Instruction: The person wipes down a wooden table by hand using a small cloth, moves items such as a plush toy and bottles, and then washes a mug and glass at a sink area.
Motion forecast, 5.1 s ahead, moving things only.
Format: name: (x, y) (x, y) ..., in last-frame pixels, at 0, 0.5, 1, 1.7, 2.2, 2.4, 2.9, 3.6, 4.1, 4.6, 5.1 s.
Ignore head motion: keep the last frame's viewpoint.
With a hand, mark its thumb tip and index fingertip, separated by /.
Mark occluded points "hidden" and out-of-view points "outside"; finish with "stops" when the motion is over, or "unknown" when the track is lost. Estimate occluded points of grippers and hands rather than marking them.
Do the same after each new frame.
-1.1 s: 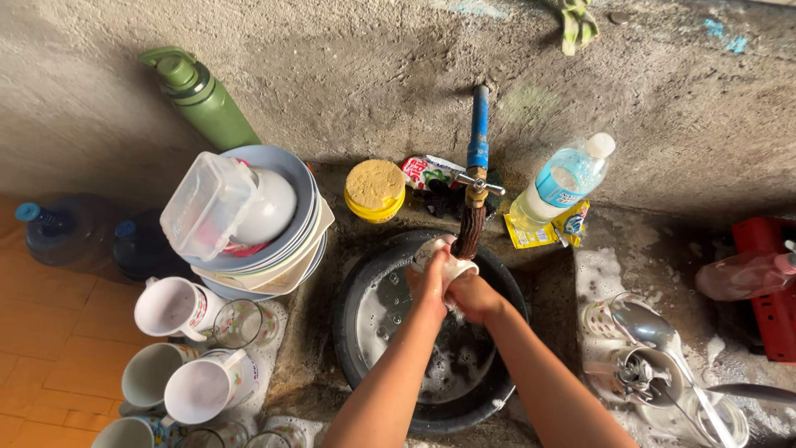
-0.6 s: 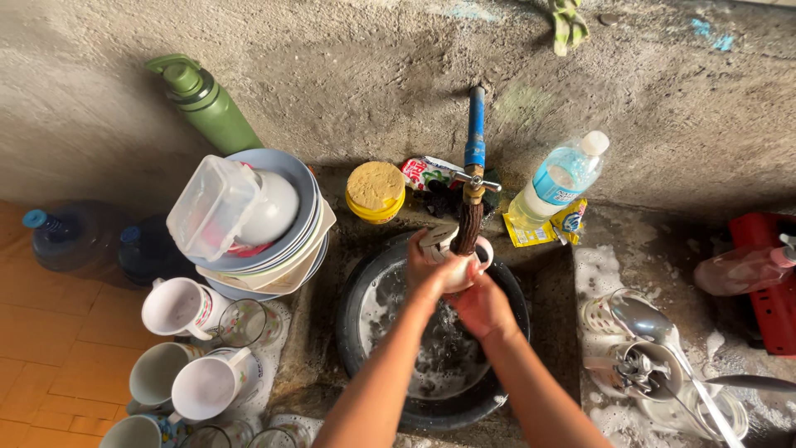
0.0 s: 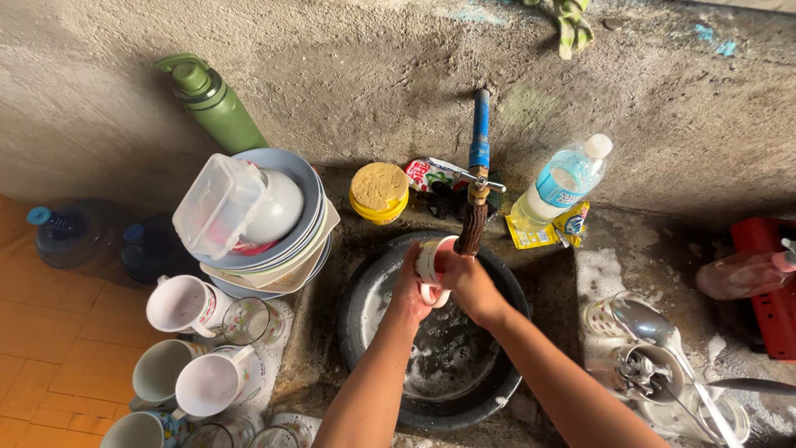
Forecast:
white mug with pink interior: (438, 265) (452, 273) (436, 262) (452, 271) (439, 269) (443, 268) (456, 282) (438, 261) (449, 279) (442, 276) (436, 259)
left hand: (413, 241)/(437, 248) (443, 242)/(453, 256) (416, 241)/(434, 246) (465, 263)/(430, 234) (408, 252)/(431, 254) (407, 257)/(441, 253) (436, 256)/(455, 256) (413, 248)/(436, 251) (435, 257)/(456, 265) (445, 240)/(423, 242) (421, 248)/(447, 249)
right hand: (441, 283)/(429, 270) (443, 277)/(440, 273) (433, 252)/(426, 252) (493, 212)/(498, 174) (470, 191)/(483, 157) (495, 219)/(514, 198) (448, 271)/(443, 262) (441, 287)/(429, 266) (452, 268)/(456, 274) (449, 244)/(425, 264) (436, 289)/(449, 237)

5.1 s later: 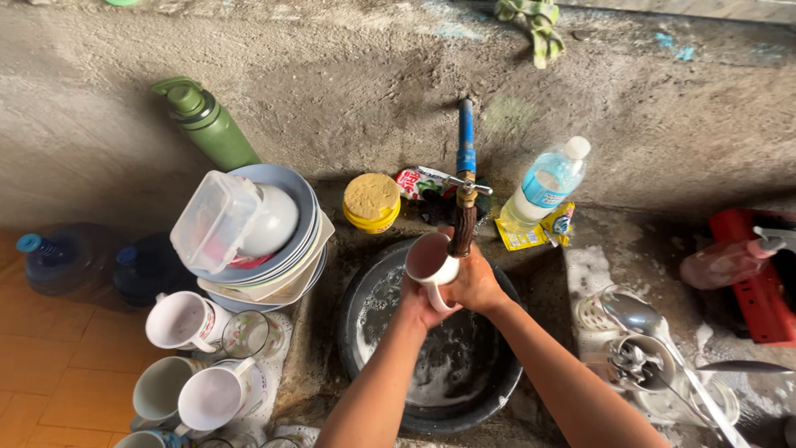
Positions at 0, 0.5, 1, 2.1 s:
white mug with pink interior: (432, 264) (457, 293) (442, 328) (470, 329)
left hand: (417, 254)/(442, 254) (443, 247)/(447, 228) (441, 239)/(436, 222) (477, 171)/(431, 154)
right hand: (433, 293)/(443, 241) (476, 273)/(454, 267) (440, 300)/(430, 303) (473, 297)/(454, 295)

